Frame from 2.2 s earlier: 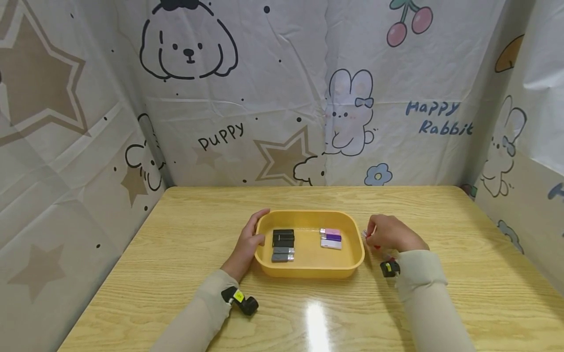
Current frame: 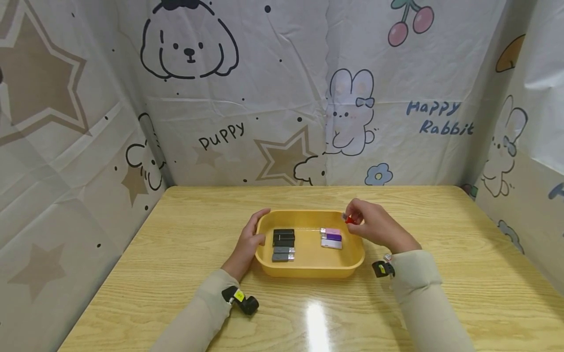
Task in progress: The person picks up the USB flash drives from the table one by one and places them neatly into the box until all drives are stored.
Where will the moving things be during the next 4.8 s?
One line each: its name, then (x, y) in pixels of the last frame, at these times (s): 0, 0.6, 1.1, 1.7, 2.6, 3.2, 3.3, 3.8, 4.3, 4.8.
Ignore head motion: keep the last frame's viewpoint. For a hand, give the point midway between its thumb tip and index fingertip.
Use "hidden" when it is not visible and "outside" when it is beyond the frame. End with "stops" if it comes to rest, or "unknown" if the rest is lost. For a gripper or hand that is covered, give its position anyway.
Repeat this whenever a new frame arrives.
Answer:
red USB flash drive: (350, 219) (344, 225) (337, 232) (333, 237) (331, 244) (332, 244) (331, 244) (332, 246) stops
right hand: (338, 222) (333, 227) (326, 231) (320, 238) (321, 246) stops

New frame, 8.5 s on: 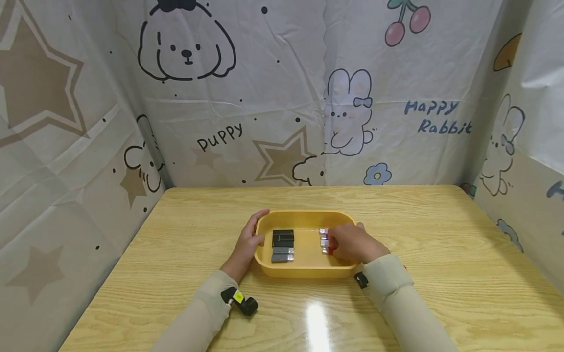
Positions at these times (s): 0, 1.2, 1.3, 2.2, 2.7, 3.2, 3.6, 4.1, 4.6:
right hand: (326, 248) (322, 241) (323, 240) (333, 231) (340, 229) (348, 229) (353, 230) (362, 234) (370, 242)

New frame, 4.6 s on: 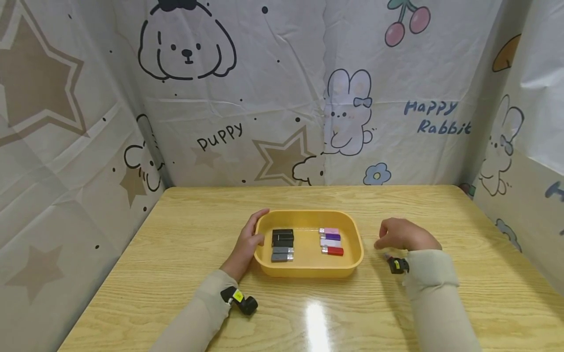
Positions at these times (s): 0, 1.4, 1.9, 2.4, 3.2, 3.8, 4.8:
red USB flash drive: (389, 257) (393, 260) (392, 259) (390, 256) (389, 246) (386, 242) (371, 222)
right hand: (370, 241) (382, 254) (381, 255) (376, 251) (372, 234) (368, 230) (357, 223)

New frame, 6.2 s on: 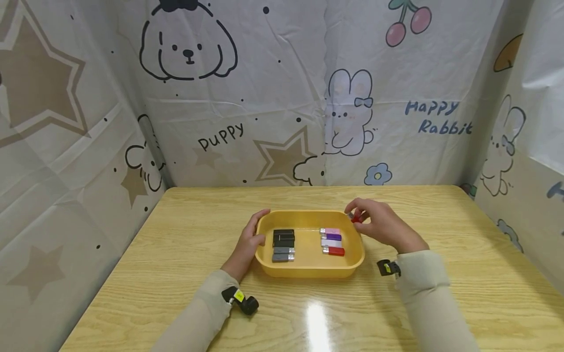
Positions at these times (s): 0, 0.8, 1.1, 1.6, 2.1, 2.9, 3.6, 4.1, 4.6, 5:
red USB flash drive: (355, 218) (347, 222) (343, 226) (338, 232) (337, 234) (336, 236) (335, 242) (334, 247) stops
right hand: (341, 219) (331, 224) (328, 226) (326, 233) (325, 235) (325, 238) (323, 243) (322, 248) stops

